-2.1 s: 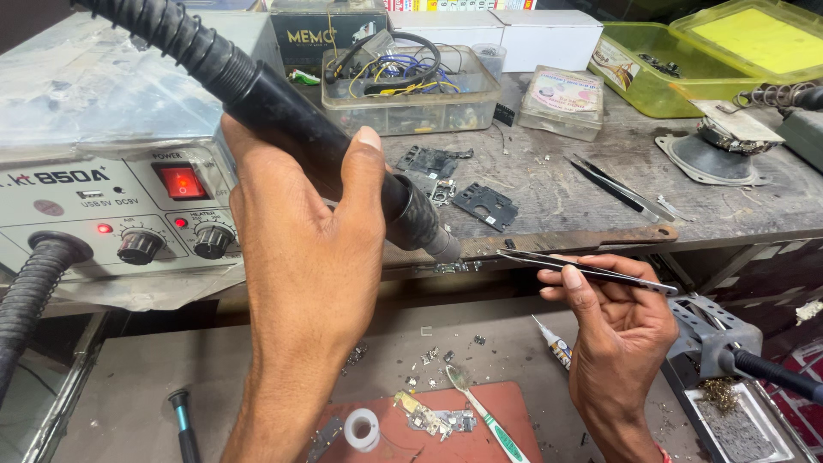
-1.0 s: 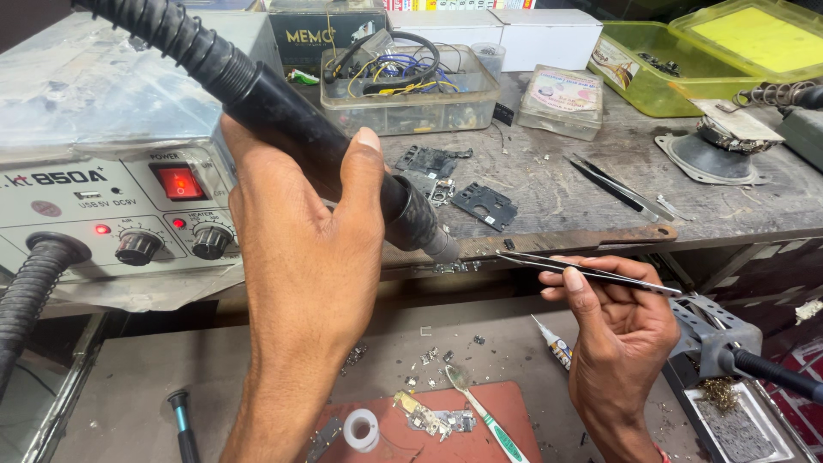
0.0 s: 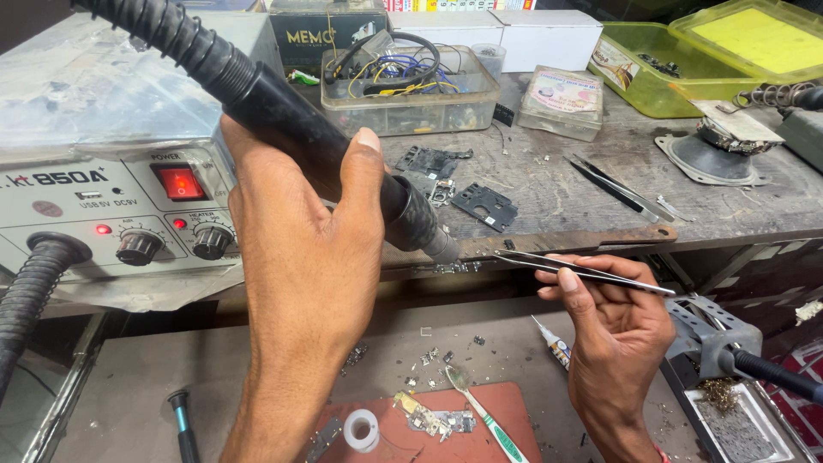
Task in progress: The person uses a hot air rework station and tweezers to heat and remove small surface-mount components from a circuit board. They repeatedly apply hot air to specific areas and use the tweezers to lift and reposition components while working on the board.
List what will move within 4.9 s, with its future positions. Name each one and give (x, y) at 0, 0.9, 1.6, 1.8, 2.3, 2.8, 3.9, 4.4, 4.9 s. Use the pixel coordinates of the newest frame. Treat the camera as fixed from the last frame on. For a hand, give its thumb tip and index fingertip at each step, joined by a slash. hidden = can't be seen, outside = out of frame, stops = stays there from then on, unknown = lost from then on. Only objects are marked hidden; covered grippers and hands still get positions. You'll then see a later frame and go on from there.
black hot air gun handpiece: (324, 148) (323, 149) (326, 149) (325, 149) (319, 148) (338, 149) (304, 145) (302, 146) (312, 149)
metal tweezers: (584, 271) (587, 271) (589, 273) (589, 273) (593, 275) (572, 280) (548, 288) stops
left hand: (368, 137)/(311, 126) (366, 141)/(310, 130) (368, 140)/(315, 134) (368, 139)/(315, 133) (359, 143)/(312, 134) (377, 140)/(325, 126) (359, 138)/(274, 104) (359, 142)/(270, 100) (368, 147)/(281, 103)
right hand: (569, 275)/(580, 260) (571, 272)/(584, 257) (574, 276)/(590, 261) (574, 275)/(590, 260) (579, 275)/(595, 262) (559, 283)/(573, 266) (540, 295)/(541, 274) (541, 292)/(546, 276) (547, 293)/(550, 276)

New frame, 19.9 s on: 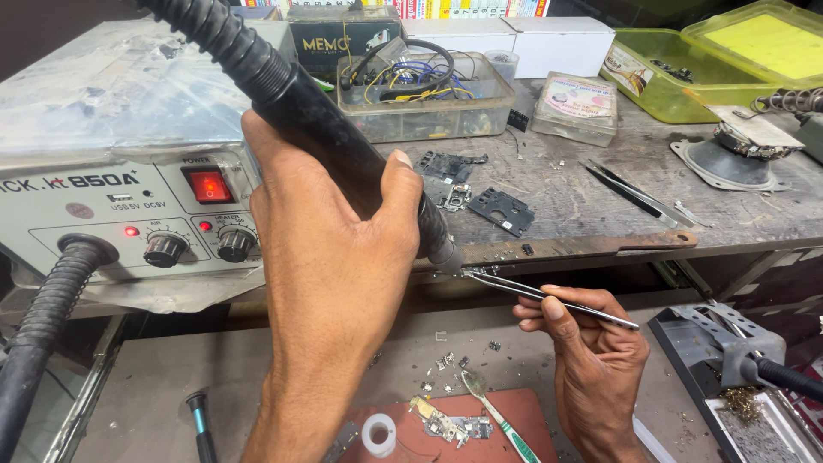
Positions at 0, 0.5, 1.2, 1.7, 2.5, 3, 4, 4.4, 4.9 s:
metal tweezers: (553, 300) (553, 299) (559, 306) (545, 347) (544, 367) (536, 354) (528, 352) stops
right hand: (553, 307)/(549, 290) (554, 306)/(552, 289) (552, 313)/(551, 296) (523, 335)/(541, 322) (517, 346)/(525, 333) (510, 335)/(533, 324) (504, 336)/(516, 329) (504, 335)/(519, 327) (504, 335)/(512, 324)

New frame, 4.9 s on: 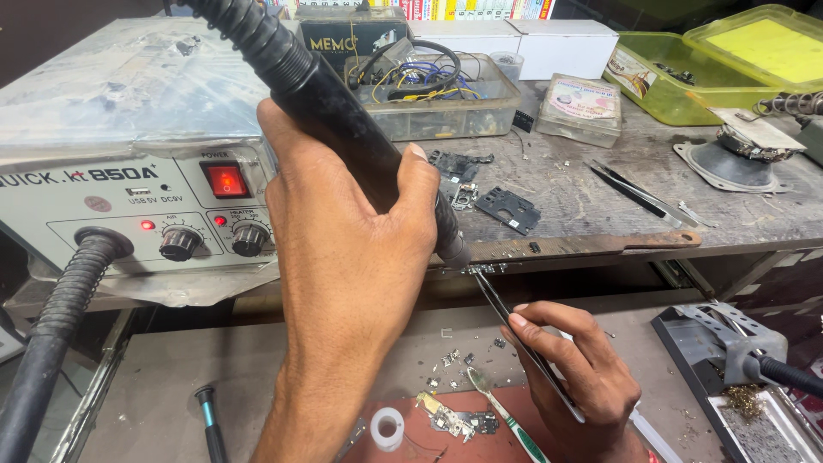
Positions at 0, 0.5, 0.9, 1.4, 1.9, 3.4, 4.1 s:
black hot air gun handpiece: (364, 150) (366, 151) (368, 151) (370, 152) (370, 152) (370, 152) (385, 153)
left hand: (413, 144)/(337, 105) (415, 147)/(340, 108) (415, 146)/(339, 105) (418, 149)/(342, 108) (418, 147)/(338, 103) (421, 145)/(342, 100) (436, 149)/(352, 101)

